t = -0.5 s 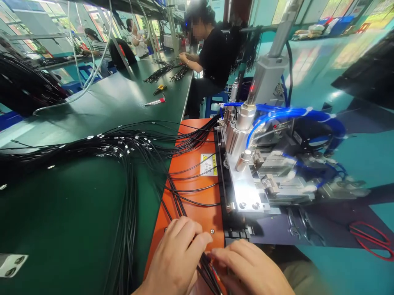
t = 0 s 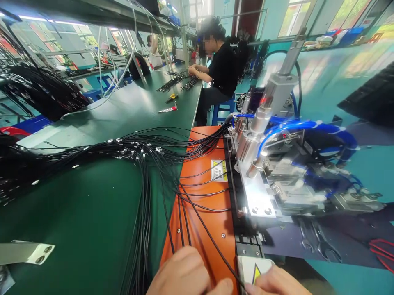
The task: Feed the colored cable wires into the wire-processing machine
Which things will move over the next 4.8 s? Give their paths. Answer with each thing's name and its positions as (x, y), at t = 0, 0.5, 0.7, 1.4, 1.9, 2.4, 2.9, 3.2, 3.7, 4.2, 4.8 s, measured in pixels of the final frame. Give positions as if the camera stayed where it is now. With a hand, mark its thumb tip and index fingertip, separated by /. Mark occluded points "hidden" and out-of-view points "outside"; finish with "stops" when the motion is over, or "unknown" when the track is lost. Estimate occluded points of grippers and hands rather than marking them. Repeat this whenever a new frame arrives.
bunch of black cables with colored wire ends: (236, 271) (251, 274) (247, 260) (248, 264) (238, 251) (241, 259) (245, 247) (248, 246) (254, 256) (256, 251) (242, 256)
black cable with colored wires: hidden (269, 261) (268, 252) (259, 243) (256, 243) (256, 244) (260, 234) (259, 232) (257, 232) (260, 230) (255, 231)

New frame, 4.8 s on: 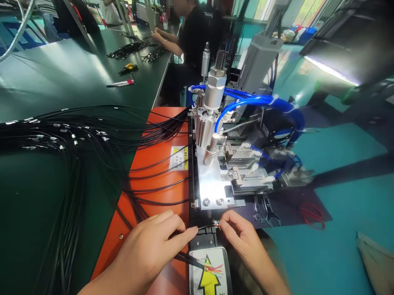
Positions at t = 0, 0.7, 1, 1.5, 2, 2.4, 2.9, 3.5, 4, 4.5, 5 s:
bunch of black cables with colored wire ends: (190, 260) (192, 251) (190, 250) (196, 260) (197, 261) outside (190, 278) (190, 282) (188, 275) stops
black cable with colored wires: (207, 227) (205, 226) (169, 206) stops
black cable with colored wires: hidden hidden hidden hidden hidden (201, 240) (211, 256) (209, 251) stops
left hand: (186, 232)/(194, 231) (185, 227)/(190, 234) (184, 226)/(191, 227) (198, 247)/(210, 246) (194, 252)/(213, 243) (165, 261)/(190, 233) (199, 259)/(210, 269) (201, 255)/(207, 268) (201, 250)/(209, 264) (201, 251)/(209, 263) (201, 253)/(212, 266)
right hand: (220, 220)/(224, 233) (217, 221)/(223, 232) (231, 222)/(230, 237) (221, 250)/(219, 270) (217, 266)/(202, 258) (219, 245)/(214, 254) (220, 257)/(217, 257) (214, 253)/(209, 260) (216, 250)/(207, 260) (215, 254)/(218, 264) (216, 253)/(214, 264)

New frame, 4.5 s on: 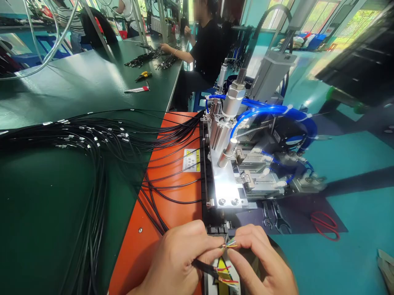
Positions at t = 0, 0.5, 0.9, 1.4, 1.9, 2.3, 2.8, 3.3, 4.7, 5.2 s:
bunch of black cables with colored wire ends: (205, 267) (204, 266) (204, 267) (206, 268) (207, 270) (202, 272) (202, 271) (207, 251) (222, 239) (222, 238)
black cable with colored wires: (224, 245) (222, 245) (222, 248) (224, 251) (222, 247) (217, 247) (218, 248) (221, 229) (227, 223) (228, 222)
left hand: (217, 245)/(224, 258) (216, 248)/(226, 261) (217, 248)/(226, 260) (219, 250)/(224, 263) (217, 247)/(218, 265) (213, 248)/(220, 262) (214, 247)/(219, 258) (210, 232)/(222, 232) (213, 221)/(232, 226) (215, 221)/(231, 224)
right hand: (230, 250)/(232, 259) (230, 249)/(229, 259) (228, 247)/(230, 260) (228, 249)/(232, 262) (229, 245)/(228, 257) (227, 245)/(230, 259) (229, 246)/(226, 260) (240, 230)/(234, 239) (233, 219)/(236, 233) (232, 219)/(237, 232)

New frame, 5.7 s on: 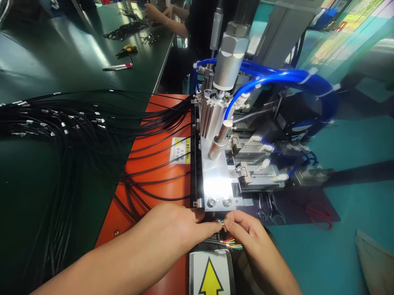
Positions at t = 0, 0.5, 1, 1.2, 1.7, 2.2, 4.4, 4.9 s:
bunch of black cables with colored wire ends: (211, 241) (210, 241) (211, 243) (213, 244) (216, 245) (191, 252) (146, 225) (166, 238)
black cable with colored wires: (219, 223) (219, 223) (218, 222) (218, 221) (219, 220) (206, 224) hidden hidden
left hand: (204, 221)/(221, 225) (207, 221)/(220, 227) (200, 221)/(220, 223) (203, 222)/(220, 226) (203, 224)/(217, 223) (184, 222)/(191, 237) (180, 278)/(176, 264) unknown

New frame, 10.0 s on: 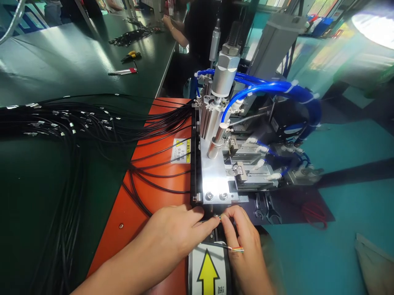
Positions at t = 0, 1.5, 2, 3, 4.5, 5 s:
bunch of black cables with colored wire ends: (211, 243) (198, 247) (193, 250) hidden hidden hidden
black cable with colored wires: (213, 218) (208, 221) (204, 220) (165, 203) stops
left hand: (205, 222)/(220, 216) (181, 221)/(197, 225) (183, 220)/(195, 220) (205, 247)/(214, 250) (208, 245)/(206, 264) (206, 248)/(208, 265)
right hand: (225, 216)/(223, 227) (223, 216)/(223, 229) (235, 213)/(230, 227) (225, 251)/(221, 257) (219, 246)/(213, 262) (217, 247)/(214, 264)

